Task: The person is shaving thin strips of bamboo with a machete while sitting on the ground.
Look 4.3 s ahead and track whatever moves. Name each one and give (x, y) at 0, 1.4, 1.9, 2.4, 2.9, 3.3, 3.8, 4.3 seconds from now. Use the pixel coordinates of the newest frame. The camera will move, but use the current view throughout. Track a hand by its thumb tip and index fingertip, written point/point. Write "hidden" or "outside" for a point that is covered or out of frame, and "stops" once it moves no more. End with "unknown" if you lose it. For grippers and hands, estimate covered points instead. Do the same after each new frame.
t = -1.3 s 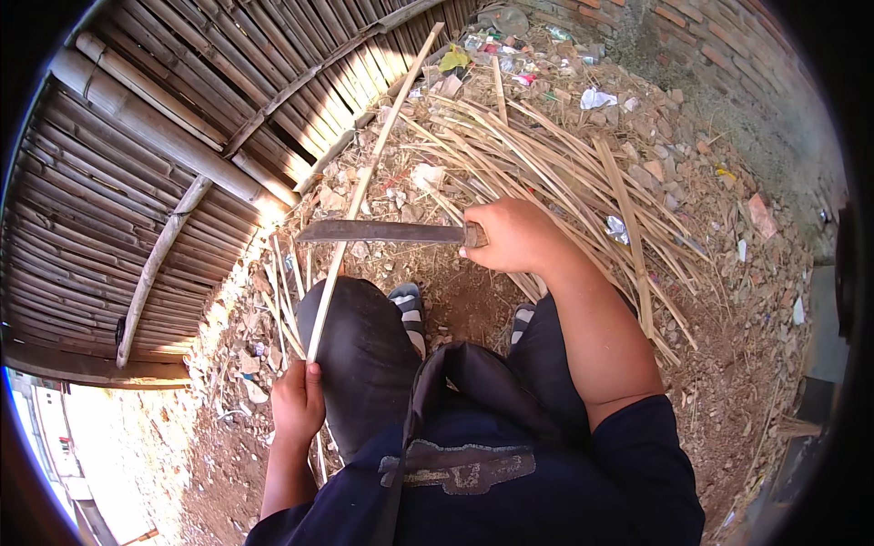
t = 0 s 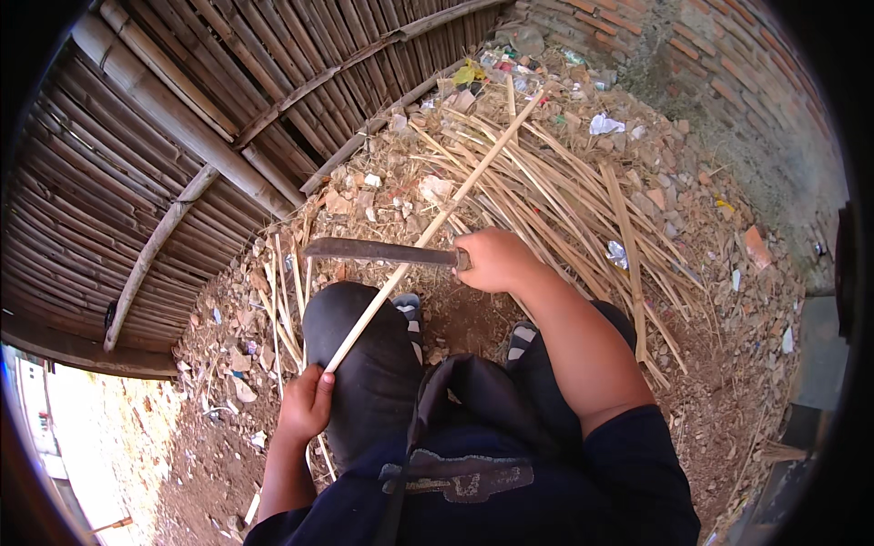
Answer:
machete: (388, 253) (400, 226) (392, 246) stops

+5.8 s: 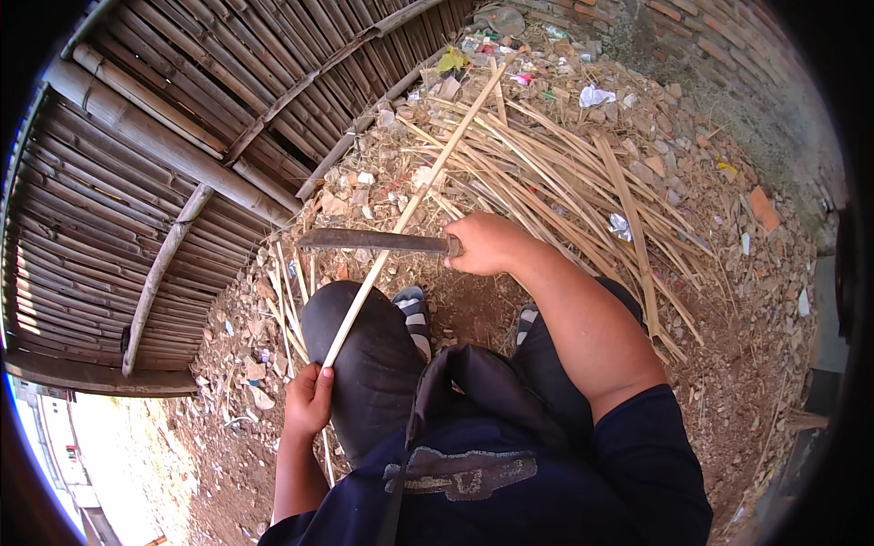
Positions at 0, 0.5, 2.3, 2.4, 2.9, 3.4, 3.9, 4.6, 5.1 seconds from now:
machete: (380, 240) (379, 240) (380, 239) (379, 240) (391, 230) (386, 236) (375, 250) (408, 205) (409, 210)
long thin bamboo strip: (381, 259) (380, 259) (381, 258) (381, 258) (385, 258) (388, 262) (382, 269) (393, 264) (380, 289)
right hand: (453, 265)/(456, 248) (453, 265)/(455, 245) (451, 263)/(456, 248) (453, 262)/(457, 245) (469, 257)/(465, 243) (461, 262)/(460, 248) (457, 267)/(454, 254) (484, 245)/(483, 222) (482, 247)/(484, 223)

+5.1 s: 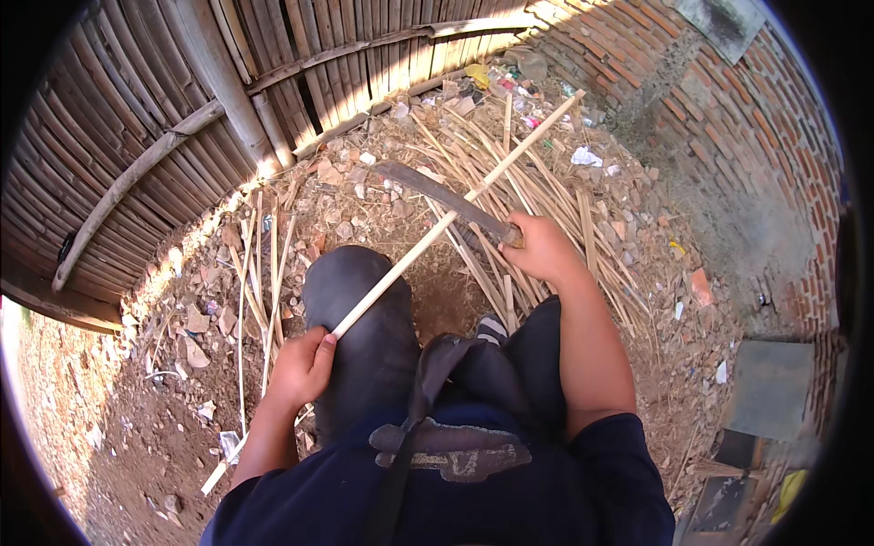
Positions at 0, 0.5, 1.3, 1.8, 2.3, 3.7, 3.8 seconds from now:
machete: (448, 199) (431, 217) (420, 259) (425, 219) (421, 220) (430, 208) (429, 211)
long thin bamboo strip: (406, 261) (401, 273) (399, 281) (396, 279) (398, 281) (418, 249) (416, 250)
right hand: (504, 249)/(508, 230) (498, 254)/(505, 236) (490, 283)/(490, 267) (484, 267)/(482, 248) (479, 263)/(477, 248) (488, 258)/(491, 248) (487, 260)/(490, 250)

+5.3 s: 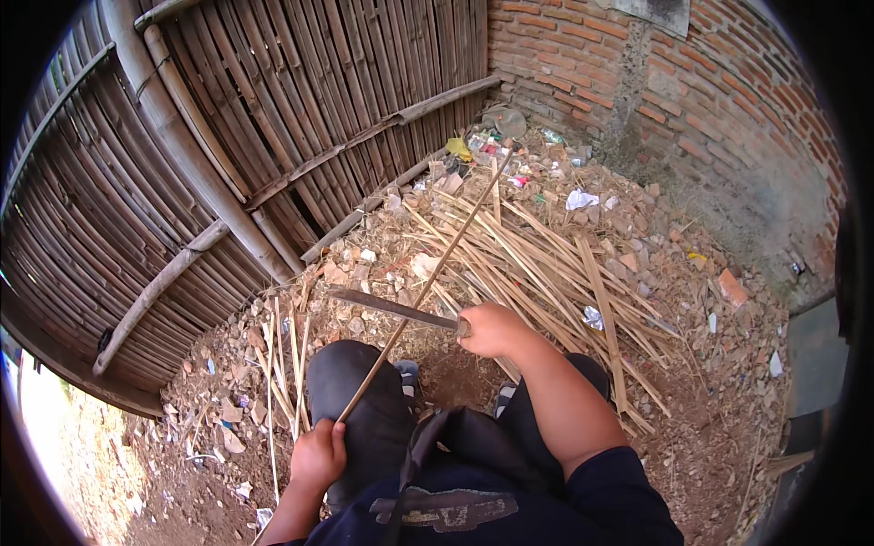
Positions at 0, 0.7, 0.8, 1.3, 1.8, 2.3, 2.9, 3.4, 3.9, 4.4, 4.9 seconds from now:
machete: (400, 310) (384, 347) (391, 332) (389, 336) (394, 328) (391, 327) (389, 327) (388, 326) (388, 327) (388, 328) (391, 334)
right hand: (465, 340)/(467, 328) (455, 361)/(455, 346) (459, 354)/(458, 340) (455, 355)/(458, 342) (458, 352)/(458, 338) (455, 354)/(456, 340) (453, 354)/(455, 337) (451, 355)/(455, 341) (452, 356)/(453, 340) (452, 356)/(454, 341) (458, 350)/(458, 332)

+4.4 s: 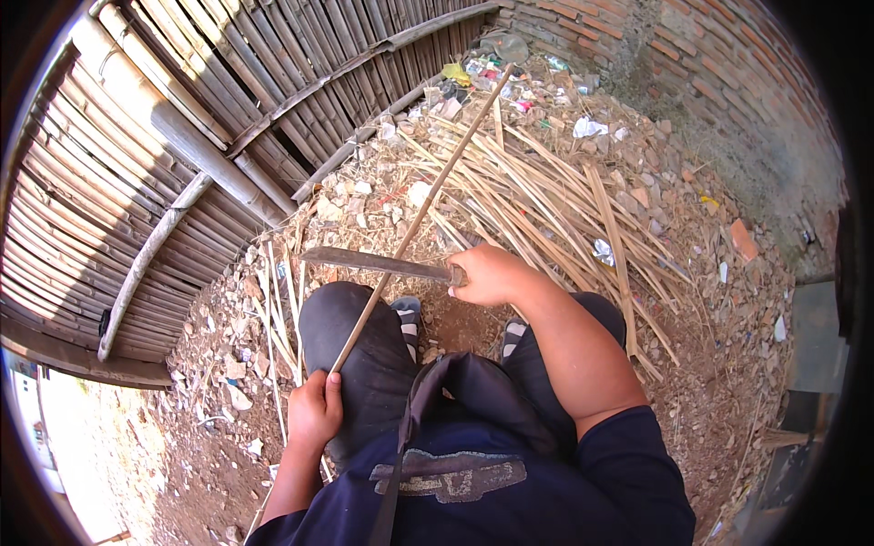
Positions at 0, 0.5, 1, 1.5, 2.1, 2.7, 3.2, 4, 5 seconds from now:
machete: (384, 265) (387, 271) (387, 260) (376, 283) (375, 281) (386, 251) (384, 251) (389, 253) (378, 283)

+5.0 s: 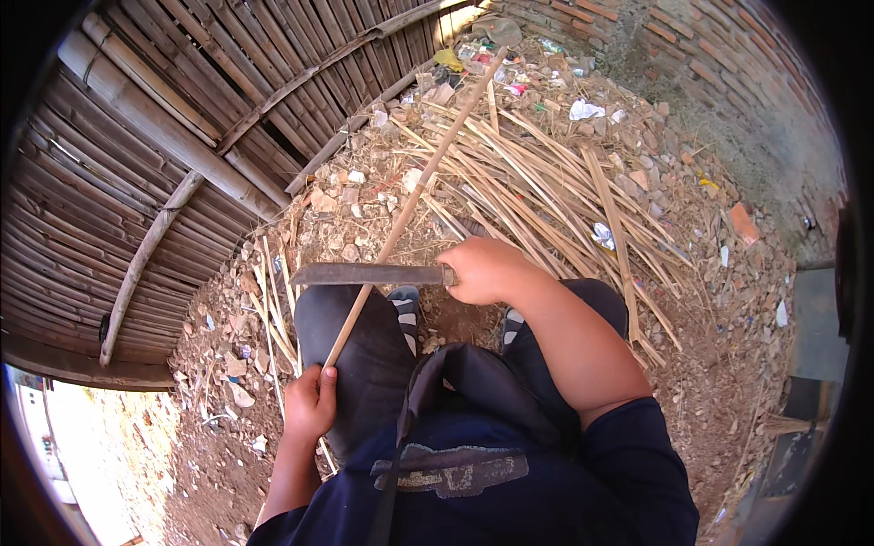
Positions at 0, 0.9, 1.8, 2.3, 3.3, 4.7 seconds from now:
machete: (373, 274) (368, 290) (390, 241) (397, 219) (390, 242) (385, 261)
right hand: (457, 287)/(451, 271) (456, 296)/(445, 285) (472, 275)/(465, 259) (471, 264)/(465, 249) (468, 273)/(463, 256) (462, 283)/(463, 265)

